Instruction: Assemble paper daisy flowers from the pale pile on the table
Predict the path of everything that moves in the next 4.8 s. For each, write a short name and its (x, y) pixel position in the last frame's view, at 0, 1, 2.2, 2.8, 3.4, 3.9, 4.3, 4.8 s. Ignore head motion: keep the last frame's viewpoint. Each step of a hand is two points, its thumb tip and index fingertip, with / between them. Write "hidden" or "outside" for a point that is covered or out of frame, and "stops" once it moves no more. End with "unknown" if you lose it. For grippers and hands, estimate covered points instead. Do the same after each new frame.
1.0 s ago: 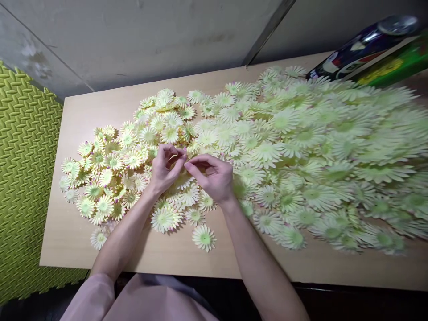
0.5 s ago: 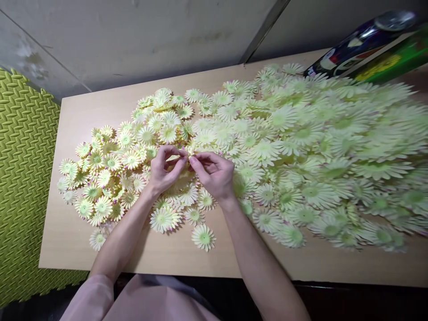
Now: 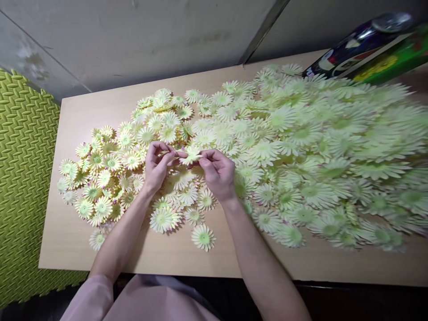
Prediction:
pale yellow-green paper daisy stack: (191, 156) (189, 160) (189, 158) (186, 159) stops
left hand: (176, 153)/(168, 152) (180, 155)/(172, 157) (186, 158)/(178, 155) (185, 160)/(177, 152) (187, 164)/(181, 153) (188, 162)/(180, 152) (189, 160)/(175, 149) (189, 159)/(173, 150)
right hand: (200, 157)/(199, 163) (201, 161)/(205, 163) (197, 162)/(199, 166) (191, 164)/(190, 163) (189, 169)/(186, 165) (189, 167)/(187, 165) (191, 161)/(191, 162) (200, 154)/(199, 155)

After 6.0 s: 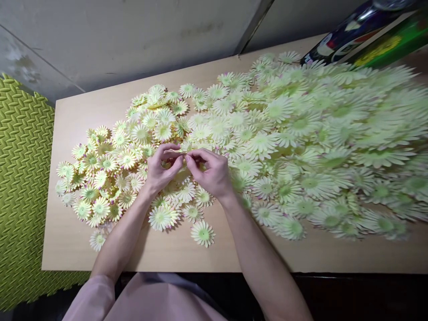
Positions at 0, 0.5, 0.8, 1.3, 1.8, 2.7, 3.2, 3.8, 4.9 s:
left hand: (185, 159)/(179, 151) (173, 151)/(164, 148) (182, 158)/(173, 149) (174, 160)/(161, 136) (184, 158)/(184, 150) (181, 162)/(192, 151) stops
right hand: (186, 159)/(184, 160) (267, 127)/(250, 133) (196, 152)/(198, 138) (182, 166)/(189, 152) (191, 154)/(196, 148) (189, 160)/(190, 157) stops

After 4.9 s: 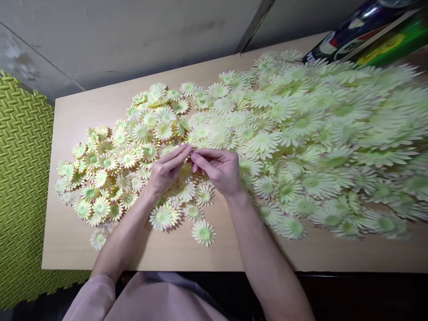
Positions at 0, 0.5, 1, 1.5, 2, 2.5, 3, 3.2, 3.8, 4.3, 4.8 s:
left hand: (182, 161)/(193, 149) (181, 161)/(193, 150) (182, 161)/(194, 149) (181, 162)/(193, 149) (181, 162)/(193, 149) (181, 162)/(194, 150) (183, 163)/(195, 150) (182, 163)/(195, 150) (182, 164)/(196, 151) (187, 162)/(191, 155) (181, 156)/(182, 154)

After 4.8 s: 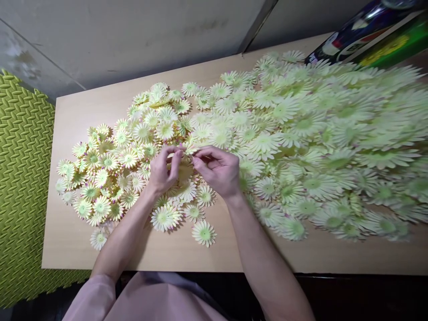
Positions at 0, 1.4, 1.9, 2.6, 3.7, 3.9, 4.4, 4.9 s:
pale yellow-green paper daisy stack: (188, 149) (199, 156) (194, 159) (190, 153) hidden hidden hidden hidden
left hand: (182, 156)/(183, 154) (183, 159)/(184, 152) (186, 156)/(181, 161) (183, 153)/(191, 148) (165, 145)/(167, 138) (181, 154)/(177, 142) (167, 148)/(166, 140) (185, 156)/(181, 148)
right hand: (194, 160)/(193, 161) (213, 160)/(217, 164) (212, 160)/(216, 164) (194, 158)/(199, 146) (177, 185)/(188, 172) (184, 166)/(190, 163) (183, 187)/(192, 168) (185, 175)/(194, 161)

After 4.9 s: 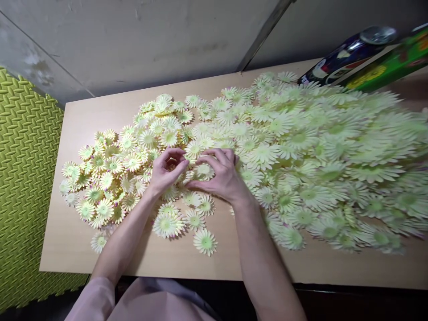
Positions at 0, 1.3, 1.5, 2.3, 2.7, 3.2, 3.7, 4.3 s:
layered paper daisy with green center: hidden hidden hidden hidden (200, 148) (200, 148) (200, 148) (194, 158)
left hand: (189, 163)/(186, 155) (179, 155)/(178, 150) (175, 155)/(177, 146) (184, 160)/(174, 138) (188, 162)/(174, 137) (188, 164)/(180, 141) (187, 164)/(186, 151) (197, 179)/(193, 145)
right hand: (187, 181)/(197, 168) (210, 155)/(238, 141) (192, 164)/(195, 151) (247, 146)/(257, 135) (235, 149)/(251, 136) (245, 157)/(220, 142) (234, 146)/(244, 127) (189, 174)/(194, 149)

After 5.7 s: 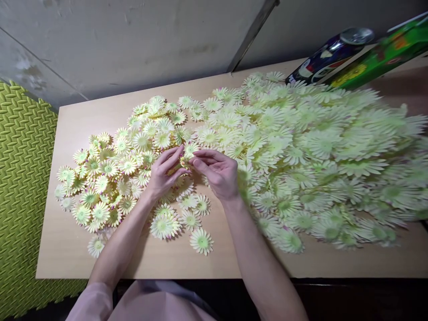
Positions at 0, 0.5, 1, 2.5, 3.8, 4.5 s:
left hand: (187, 173)/(184, 146) (188, 173)/(189, 148) (188, 175)/(190, 149) (189, 176)/(192, 151) (189, 174)/(185, 144) (188, 169)/(182, 157)
right hand: (193, 163)/(195, 154) (189, 166)/(192, 157) (189, 166)/(192, 157) (194, 163)/(194, 156) (193, 165)/(195, 156) (191, 165)/(197, 163)

